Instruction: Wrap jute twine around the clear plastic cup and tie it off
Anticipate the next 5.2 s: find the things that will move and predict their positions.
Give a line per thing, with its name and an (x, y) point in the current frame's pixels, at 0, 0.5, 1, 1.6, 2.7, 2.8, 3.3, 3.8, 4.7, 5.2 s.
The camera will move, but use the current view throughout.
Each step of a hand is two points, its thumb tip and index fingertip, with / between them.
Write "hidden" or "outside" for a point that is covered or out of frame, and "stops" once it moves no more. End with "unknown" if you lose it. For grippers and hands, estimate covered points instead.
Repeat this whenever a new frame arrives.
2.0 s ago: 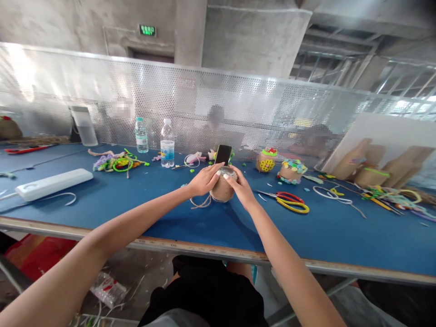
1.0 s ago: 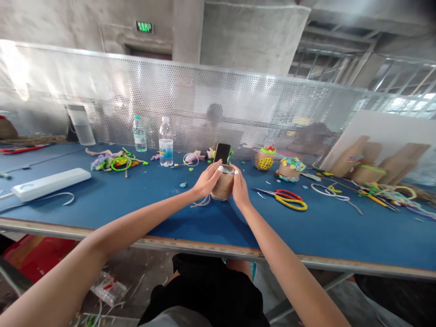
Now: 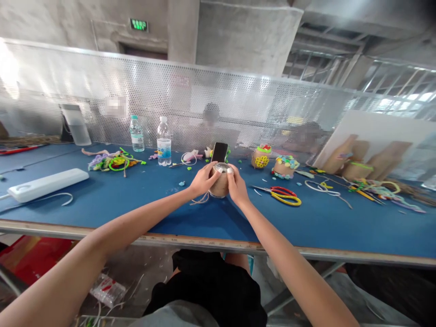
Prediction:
loose piece of jute twine: (199, 199) (199, 199) (199, 199) (199, 199) (199, 199) (199, 199) (199, 199) (199, 199) (199, 199) (192, 191)
left hand: (219, 170)/(219, 163) (220, 172)/(218, 164) (221, 165)/(222, 152) (222, 168)/(223, 159) (221, 168)/(221, 153) (222, 167)/(221, 153) (220, 166)/(220, 155) (223, 170)/(221, 154) (204, 158)/(207, 154) (184, 190)/(190, 191)
right hand: (229, 169)/(226, 165) (227, 170)/(224, 165) (231, 166)/(235, 153) (228, 166)/(230, 156) (230, 168)/(229, 161) (231, 168)/(229, 160) (234, 167)/(229, 160) (228, 170)/(230, 159) (224, 180)/(234, 159) (247, 167)/(250, 165)

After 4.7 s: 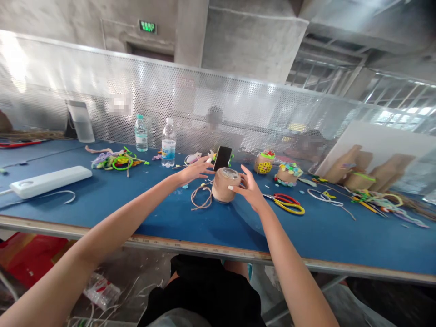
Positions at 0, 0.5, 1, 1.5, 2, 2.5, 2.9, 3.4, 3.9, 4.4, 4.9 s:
short white cord: (193, 161) (193, 161) (193, 161) (197, 149) (223, 141) (220, 132) (225, 127) (220, 121) (226, 131) (222, 123) (230, 127)
loose piece of jute twine: (201, 196) (196, 193) (189, 178) stops
left hand: (210, 162)/(212, 158) (188, 193)/(193, 194) (181, 167)/(189, 165) (196, 148)/(200, 147) (228, 128)/(228, 127) (216, 115)/(222, 116) (223, 125)/(227, 121) (218, 110)/(219, 112) (228, 121)/(227, 115) (221, 113)/(221, 103) (229, 124)/(234, 122)
right hand: (229, 186)/(240, 165) (252, 173)/(255, 171) (250, 177)/(252, 174) (245, 145)/(246, 140) (227, 125)/(232, 133) (224, 125)/(224, 122) (221, 124)/(219, 123) (221, 127)/(220, 127) (225, 128)/(219, 123) (223, 128)/(222, 124) (226, 131)/(228, 122)

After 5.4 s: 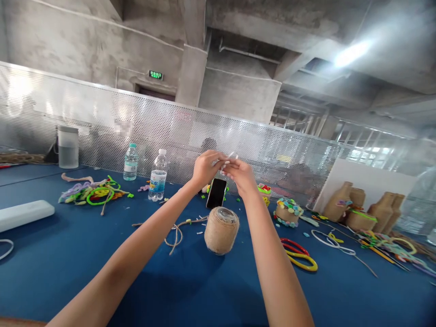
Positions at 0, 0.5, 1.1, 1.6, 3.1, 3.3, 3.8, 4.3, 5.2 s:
short white cord: (228, 163) (225, 171) (227, 172) (246, 182) (226, 216) stops
left hand: (223, 160)/(227, 161) (222, 160)/(225, 163) (226, 162)/(229, 165) (257, 152)/(258, 160) (223, 214)/(223, 214) (221, 216)/(220, 216) (224, 218)/(222, 219) (222, 217)/(220, 220) (217, 219)/(222, 219)
right hand: (221, 166)/(222, 161) (223, 165)/(221, 167) (227, 167)/(224, 165) (246, 174)/(240, 173) (233, 216)/(232, 219) (233, 216)/(232, 219) (232, 218)/(233, 218) (232, 219)/(234, 217) (231, 222)/(233, 219)

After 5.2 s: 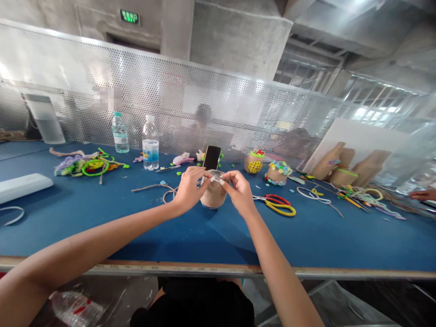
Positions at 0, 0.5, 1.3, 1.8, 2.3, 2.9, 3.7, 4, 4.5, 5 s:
left hand: (209, 179)/(213, 179) (208, 175)/(211, 174) (210, 176)/(212, 175) (207, 172)/(204, 166) (211, 175)/(208, 169) (212, 177)/(208, 169) (213, 179)/(216, 175) stops

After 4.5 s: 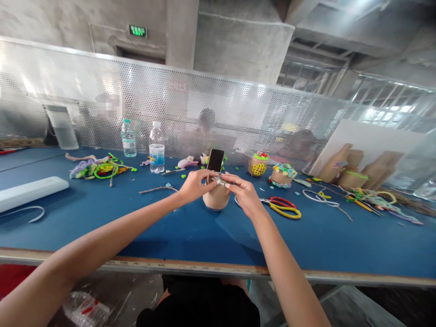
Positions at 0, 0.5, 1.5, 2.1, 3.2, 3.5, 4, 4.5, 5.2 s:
left hand: (216, 181)/(219, 177) (216, 181)/(219, 177) (215, 180)/(219, 177) (213, 180)/(219, 177) (217, 183)/(222, 175) (224, 183)/(226, 184) stops

